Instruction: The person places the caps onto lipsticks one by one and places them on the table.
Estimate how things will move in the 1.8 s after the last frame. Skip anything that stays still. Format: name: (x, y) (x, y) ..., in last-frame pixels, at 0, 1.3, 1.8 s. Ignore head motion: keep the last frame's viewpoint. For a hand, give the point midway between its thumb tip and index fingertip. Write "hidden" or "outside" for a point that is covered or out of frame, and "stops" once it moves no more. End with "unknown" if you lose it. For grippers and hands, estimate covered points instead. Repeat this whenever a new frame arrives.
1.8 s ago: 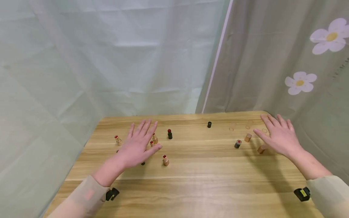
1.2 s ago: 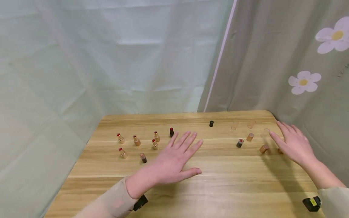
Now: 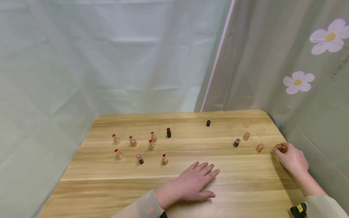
rose-gold lipstick cap: (278, 148) (276, 148) (276, 141)
left hand: (212, 183) (216, 184) (209, 174)

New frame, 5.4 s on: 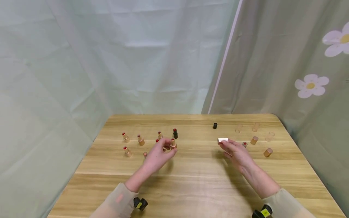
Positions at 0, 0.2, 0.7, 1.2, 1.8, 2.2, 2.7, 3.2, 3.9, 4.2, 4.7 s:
rose-gold lipstick cap: (223, 140) (223, 140) (222, 141) (221, 141) (214, 140) (211, 141) (206, 141) (206, 142) (203, 138) (204, 137) (207, 128)
rose-gold lipstick: (173, 144) (175, 142) (179, 144) (184, 143) (196, 143) (197, 142) (196, 143) (197, 144) (199, 143) (200, 144) (205, 134)
left hand: (169, 148) (171, 146) (172, 146) (178, 145) (190, 145) (191, 144) (193, 144) (193, 146) (194, 146) (193, 146) (189, 162)
right hand: (216, 141) (216, 141) (215, 140) (214, 141) (208, 141) (204, 141) (199, 142) (200, 142) (197, 140) (197, 139) (201, 129)

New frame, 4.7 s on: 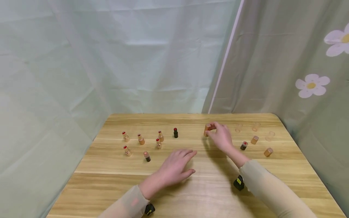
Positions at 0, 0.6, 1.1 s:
rose-gold lipstick cap: (207, 128) (205, 119) (206, 119)
rose-gold lipstick: (206, 134) (204, 124) (205, 124)
right hand: (201, 129) (200, 119) (201, 119)

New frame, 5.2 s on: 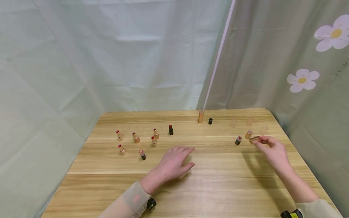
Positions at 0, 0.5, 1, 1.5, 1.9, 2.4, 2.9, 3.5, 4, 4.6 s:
rose-gold lipstick cap: (255, 139) (236, 140) (222, 140) stops
rose-gold lipstick: (136, 137) (136, 137) (136, 137) (136, 137) (136, 137) (136, 137) (136, 138) (137, 138) (134, 132) (134, 130)
left hand: (189, 156) (181, 153) (177, 153) (166, 143) (132, 130) (118, 134) (130, 138) (130, 140) (128, 136) (128, 132)
right hand: (250, 140) (231, 141) (216, 141) stops

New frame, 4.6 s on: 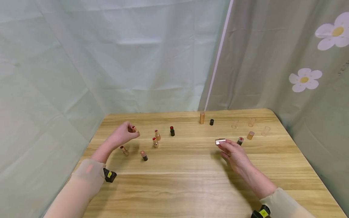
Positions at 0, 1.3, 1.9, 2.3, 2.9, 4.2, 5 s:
rose-gold lipstick cap: (221, 142) (220, 141) (213, 141) (208, 142) (203, 145) (199, 145) (197, 142)
rose-gold lipstick: (135, 131) (161, 136) (182, 143) (189, 145) (191, 146) (194, 150) (196, 149)
left hand: (130, 133) (155, 139) (175, 146) (182, 147) (185, 148) (190, 151) (191, 146)
right hand: (215, 142) (214, 141) (206, 142) (201, 143) (197, 144) (194, 145) (204, 142)

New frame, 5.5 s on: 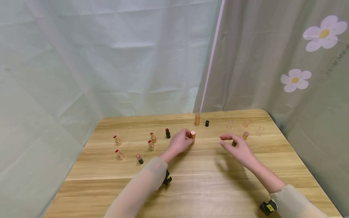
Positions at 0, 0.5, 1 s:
rose-gold lipstick cap: (193, 135) (191, 126) (190, 120)
rose-gold lipstick: (193, 141) (191, 131) (190, 125)
left hand: (187, 138) (185, 129) (184, 123)
right hand: (215, 140) (223, 142) (227, 147)

